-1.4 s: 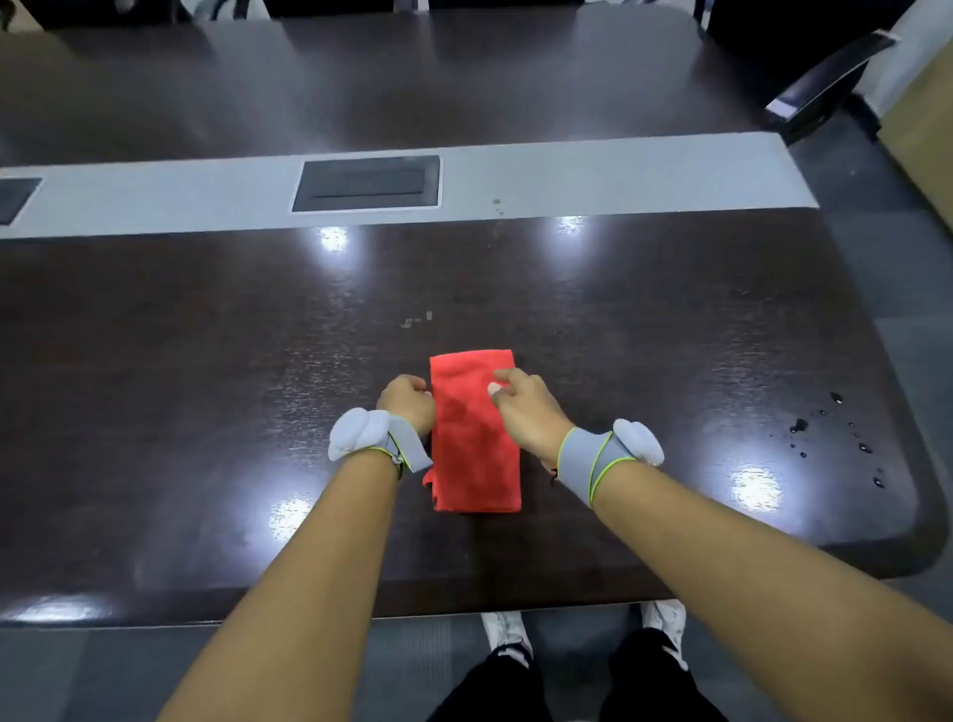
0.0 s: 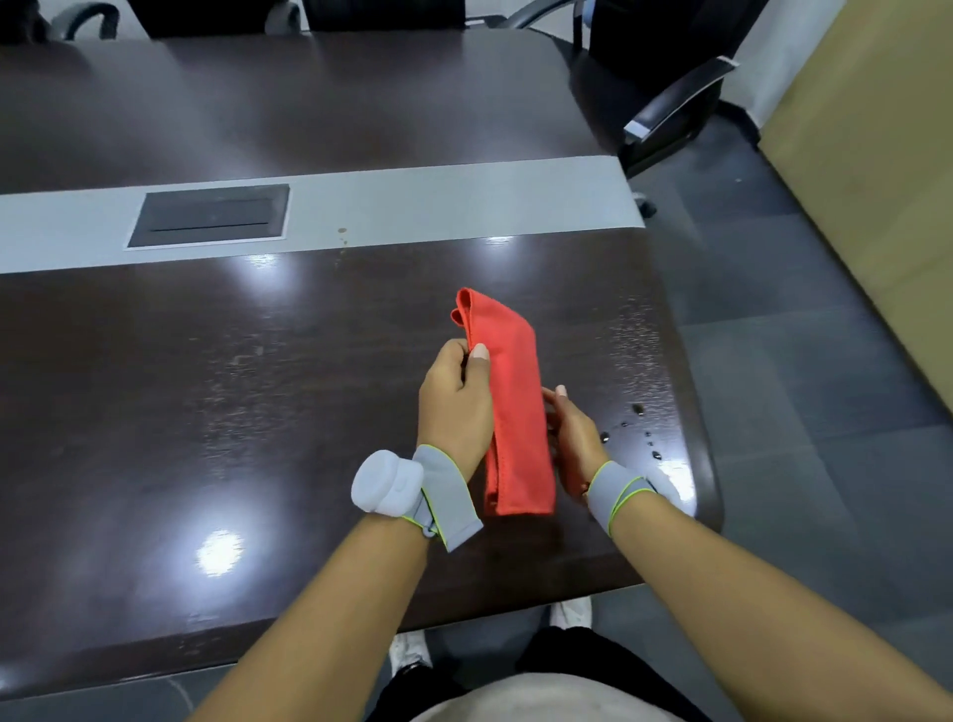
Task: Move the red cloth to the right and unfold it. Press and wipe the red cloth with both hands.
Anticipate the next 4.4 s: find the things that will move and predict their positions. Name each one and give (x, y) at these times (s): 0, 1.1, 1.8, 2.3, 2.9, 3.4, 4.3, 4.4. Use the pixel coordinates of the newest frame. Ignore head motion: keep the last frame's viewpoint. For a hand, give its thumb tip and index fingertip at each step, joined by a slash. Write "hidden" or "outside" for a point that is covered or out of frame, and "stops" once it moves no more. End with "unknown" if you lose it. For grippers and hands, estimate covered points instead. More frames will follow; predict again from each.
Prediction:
red cloth: (511, 405) (631, 441) (617, 383) (635, 470) (602, 514) (587, 385) (632, 460) (631, 461)
left hand: (479, 346)/(494, 364) (619, 436)/(602, 396) (608, 372)/(590, 344) (623, 480)/(606, 431) (578, 515)/(561, 464) (578, 379)/(557, 351) (578, 447)/(559, 420) (570, 444)/(541, 429)
right hand: (554, 392)/(529, 393) (657, 425)/(657, 388) (627, 375)/(632, 342) (648, 472)/(655, 427) (589, 533)/(603, 464) (583, 398)/(601, 350) (627, 468)/(650, 414) (626, 468)/(646, 416)

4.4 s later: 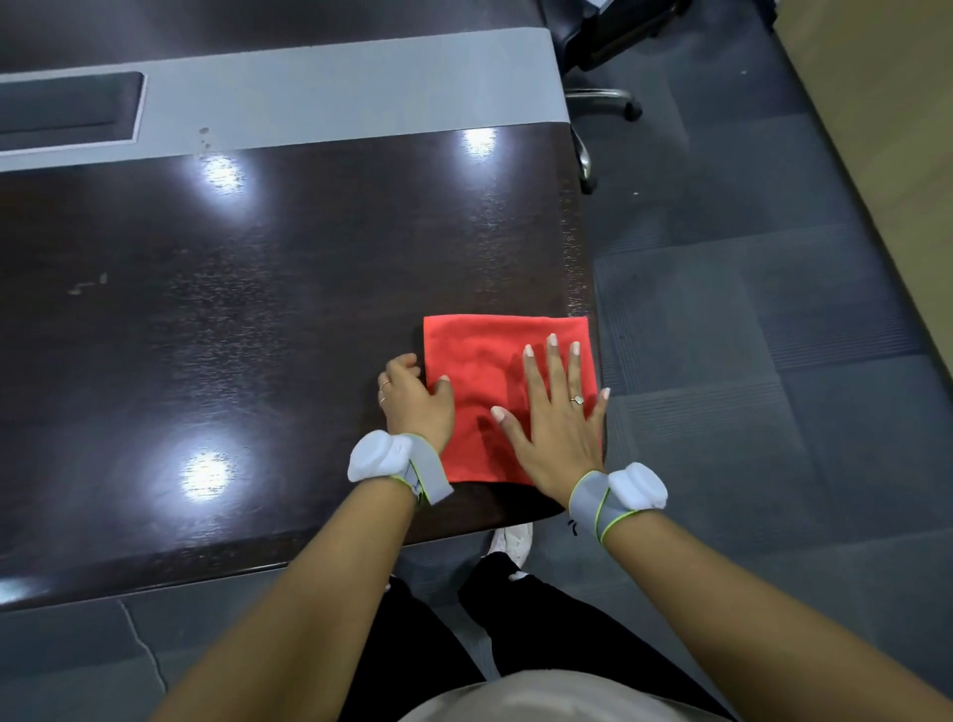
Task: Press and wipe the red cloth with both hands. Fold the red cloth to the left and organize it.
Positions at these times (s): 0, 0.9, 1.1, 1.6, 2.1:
red cloth: (509, 397) (299, 395) (109, 399) (94, 418) (119, 421)
left hand: (443, 380)/(416, 362) (236, 320)/(230, 366) (38, 315)/(38, 367) (96, 342)/(118, 358) (102, 379)/(86, 396)
right hand: (497, 406)/(532, 347) (304, 395)/(327, 345) (119, 410)/(143, 358) (170, 401)/(178, 369) (114, 440)/(116, 385)

